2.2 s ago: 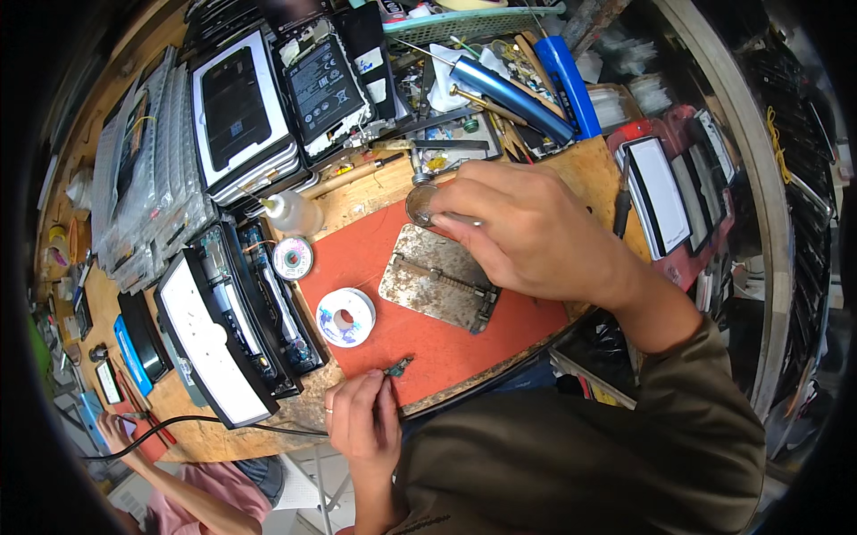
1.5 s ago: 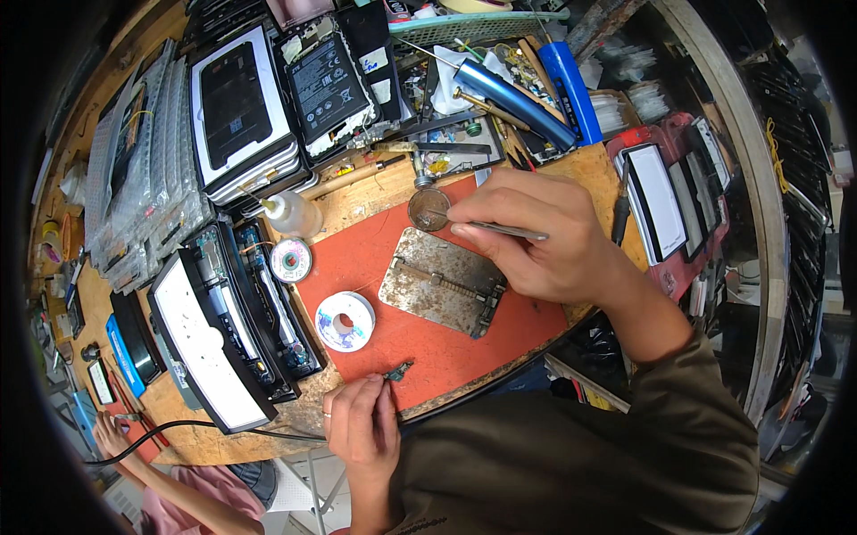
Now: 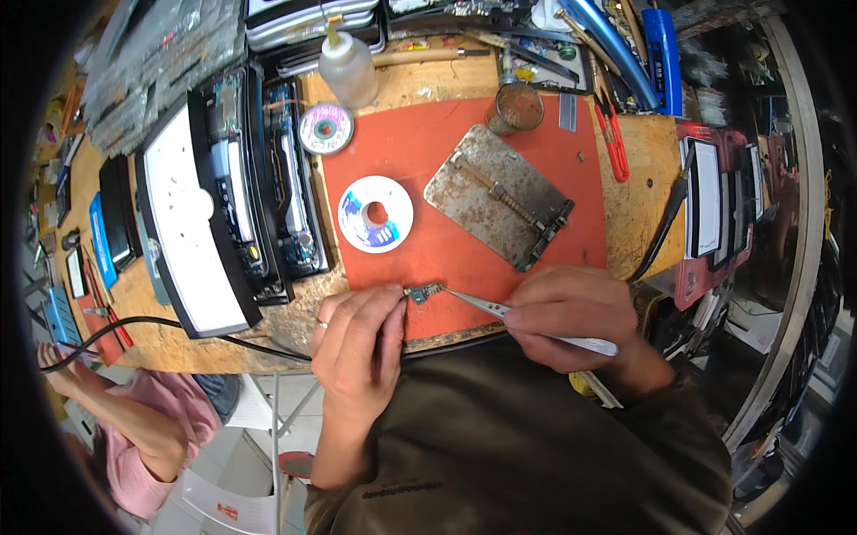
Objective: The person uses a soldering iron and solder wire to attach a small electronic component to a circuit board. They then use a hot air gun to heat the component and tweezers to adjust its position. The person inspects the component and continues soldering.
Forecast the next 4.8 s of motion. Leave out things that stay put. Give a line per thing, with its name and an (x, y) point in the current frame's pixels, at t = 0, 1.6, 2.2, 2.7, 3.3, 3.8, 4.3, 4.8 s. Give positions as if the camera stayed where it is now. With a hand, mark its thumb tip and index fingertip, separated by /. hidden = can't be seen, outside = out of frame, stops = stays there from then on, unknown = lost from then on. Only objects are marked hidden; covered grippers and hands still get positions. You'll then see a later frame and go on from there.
metal tweezers: (516, 317) (507, 326) (502, 329) (505, 331) (502, 329) (474, 316) (474, 316) (592, 146)
right hand: (514, 325)/(512, 313) (497, 343)/(484, 331) (499, 353)/(482, 335) (504, 350)/(483, 332) (500, 347)/(486, 336) (503, 348)/(491, 338) (499, 350)/(482, 341) (592, 173)/(579, 139)

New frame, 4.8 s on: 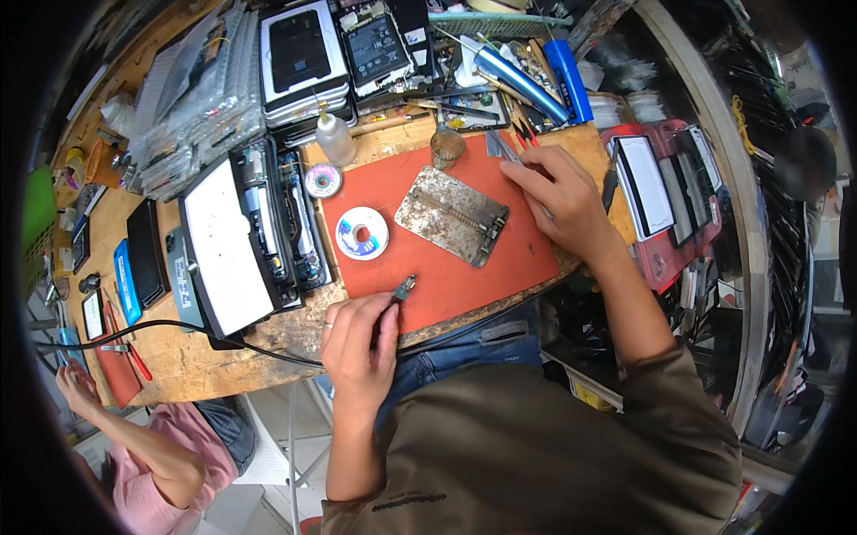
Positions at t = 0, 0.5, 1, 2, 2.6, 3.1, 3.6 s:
small green circuit board: (404, 288) (283, 375) (270, 387) (277, 409) (289, 431) (263, 425) (270, 359)
opened phone with exposed battery: (375, 49) (375, 49) (375, 49) (236, 409) (131, 312) (120, 325) (120, 325)
left hand: (393, 308)/(387, 296) (284, 383)/(268, 383) (270, 403)/(257, 403) (282, 415)/(269, 415) (292, 441)/(284, 442) (267, 437)/(257, 434) (265, 377)/(251, 376)
right hand: (525, 186)/(502, 161) (509, 160)/(511, 158) (450, 54)/(442, 60) (318, 377)/(305, 358) (162, 298)/(167, 313) (240, 415)/(239, 410) (599, 236)/(586, 203)

